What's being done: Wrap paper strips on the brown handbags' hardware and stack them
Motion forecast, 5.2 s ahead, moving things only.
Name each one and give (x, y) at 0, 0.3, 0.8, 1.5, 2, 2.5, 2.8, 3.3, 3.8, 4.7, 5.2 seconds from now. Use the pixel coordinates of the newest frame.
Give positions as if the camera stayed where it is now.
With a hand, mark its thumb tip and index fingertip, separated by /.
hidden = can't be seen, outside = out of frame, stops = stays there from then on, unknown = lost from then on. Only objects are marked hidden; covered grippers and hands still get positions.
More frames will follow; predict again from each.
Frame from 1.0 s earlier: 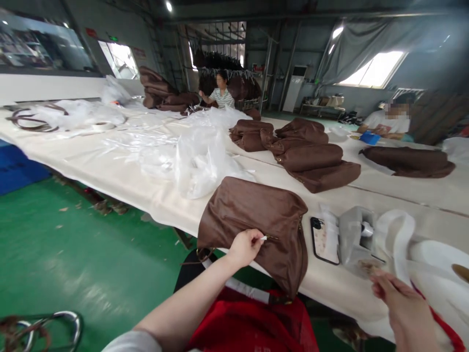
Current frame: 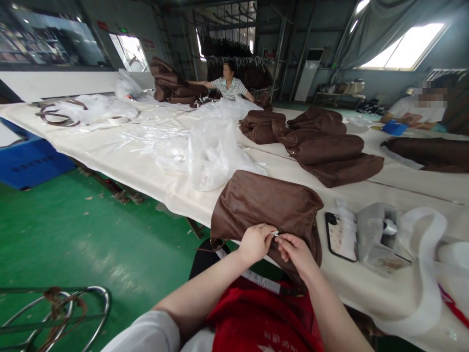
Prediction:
brown leather handbag: (267, 215) (267, 215) (267, 215) (267, 215) (267, 215) (272, 215) (272, 216) (273, 216) (275, 217) stops
small white paper wrap: (276, 235) (277, 237) (278, 233) (275, 234) (277, 233) (285, 237) (288, 238) (288, 231) (288, 231) hidden hidden
left hand: (273, 235)/(277, 235) (275, 238)/(279, 238) (273, 236)/(279, 234) (274, 236)/(272, 244) (271, 239)/(279, 236) (284, 229)/(281, 227) (286, 227)/(284, 225) (285, 233)/(285, 230) (287, 231)/(284, 229) (282, 223)/(286, 218) (268, 235)/(270, 203)
right hand: (277, 238)/(276, 242) (276, 238)/(275, 244) (274, 234)/(278, 242) (280, 237)/(277, 239) (278, 237)/(278, 241) (287, 242)/(284, 242) (290, 239)/(287, 241) (291, 232)/(290, 236) (291, 237)/(290, 238) stops

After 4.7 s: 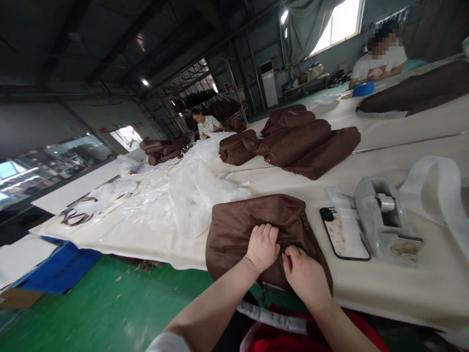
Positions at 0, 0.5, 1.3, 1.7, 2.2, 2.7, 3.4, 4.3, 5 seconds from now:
brown leather handbag: (264, 238) (265, 240) (263, 245) (257, 242) (261, 237) (264, 226) (263, 229) (274, 227) (269, 230)
white paper strip: hidden hidden hidden hidden (346, 222) (339, 219) (230, 318) (234, 246) (233, 250)
left hand: (275, 243)/(278, 236) (264, 264)/(252, 228) unknown
right hand: (288, 256)/(289, 260) (284, 258)/(286, 261) (279, 251)/(278, 255) (282, 253)/(282, 255) (349, 245)/(352, 242) (363, 242)/(363, 244) (247, 291)/(251, 287) (241, 286)/(243, 293) (228, 287)/(232, 279)

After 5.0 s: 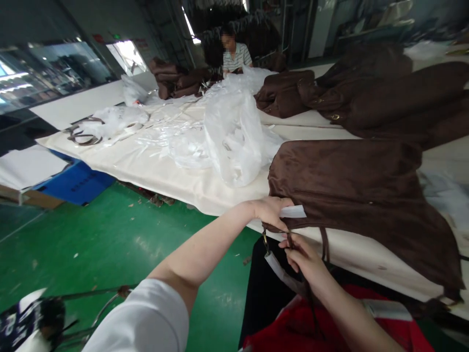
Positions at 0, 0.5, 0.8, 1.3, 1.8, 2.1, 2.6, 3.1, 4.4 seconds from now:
brown leather handbag: (355, 200) (354, 197) (355, 193) (334, 188) (359, 188) (339, 209) (324, 210) (327, 211) (343, 206)
white paper strip: (292, 211) (292, 214) (295, 214) (297, 215) (256, 237) (249, 295) (233, 342) outside (260, 315)
left hand: (288, 232)/(293, 211) (284, 231)/(294, 214) (289, 230)/(294, 215) (298, 230)/(295, 214) (258, 227)/(261, 247) (256, 302)/(245, 306) outside outside (268, 321)/(260, 325)
right hand: (285, 247)/(283, 239) (288, 235)/(282, 239) (286, 237)/(281, 242) (270, 246)/(271, 251) (281, 268)/(281, 289) (268, 327)/(264, 328) (282, 293)/(280, 289) (277, 295)/(276, 282) (272, 293)/(271, 292)

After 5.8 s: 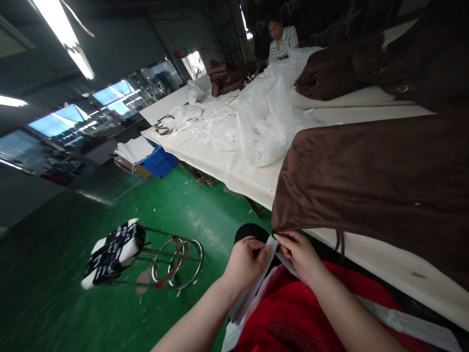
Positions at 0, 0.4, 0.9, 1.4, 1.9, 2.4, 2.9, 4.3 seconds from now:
white paper strip: (267, 257) (280, 253) (276, 243) (277, 237) stops
left hand: (269, 246)/(267, 263) (281, 249)/(283, 262) (276, 241)/(276, 257) (276, 233)/(277, 243) (276, 230)/(277, 242) (274, 234)/(275, 241) (275, 244)/(277, 245) (282, 241)/(280, 252)
right hand: (276, 235)/(278, 237) (284, 234)/(284, 235) (282, 235)/(282, 236) (283, 234)/(280, 235) (283, 235)/(279, 237) (282, 236)/(278, 237) (279, 237)/(277, 237) (323, 269)/(316, 258)

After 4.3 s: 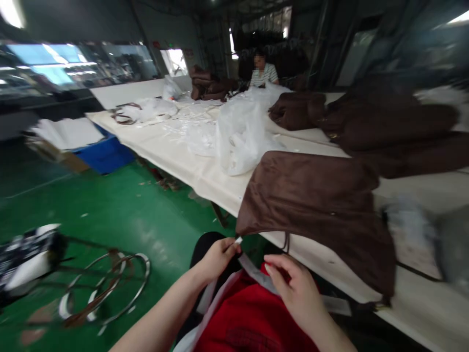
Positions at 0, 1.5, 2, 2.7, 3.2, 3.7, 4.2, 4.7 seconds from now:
white paper strip: (238, 242) (244, 242) (239, 244) (236, 250) (238, 251) (237, 254) (241, 251) (240, 250)
left hand: (241, 245)/(239, 256) (248, 245)/(245, 257) (239, 248)/(239, 260) (239, 250)/(238, 258) (240, 246)/(243, 264) (235, 264)/(241, 250) (240, 253)/(239, 260) (241, 253)/(239, 260)
right hand: (271, 265)/(267, 258) (427, 301)/(418, 301) (240, 246)/(243, 257) (238, 251)/(238, 258) (238, 247)/(243, 257) (238, 249)/(246, 265) (241, 256)/(243, 266) (240, 254)/(240, 260)

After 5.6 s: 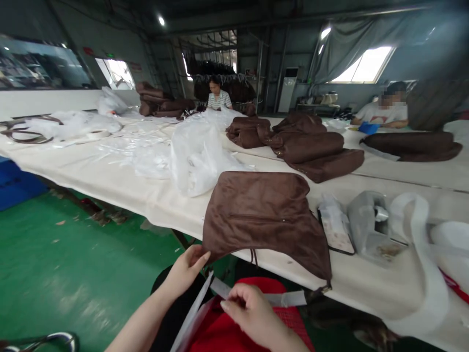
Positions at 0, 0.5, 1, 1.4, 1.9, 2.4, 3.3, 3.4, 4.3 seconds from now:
brown leather handbag: (264, 215) (244, 210) (224, 205) (237, 210) (237, 216) (241, 212) (243, 208) stops
white paper strip: hidden hidden hidden (334, 213) (334, 211) (347, 222) (340, 224) (340, 223) (350, 204)

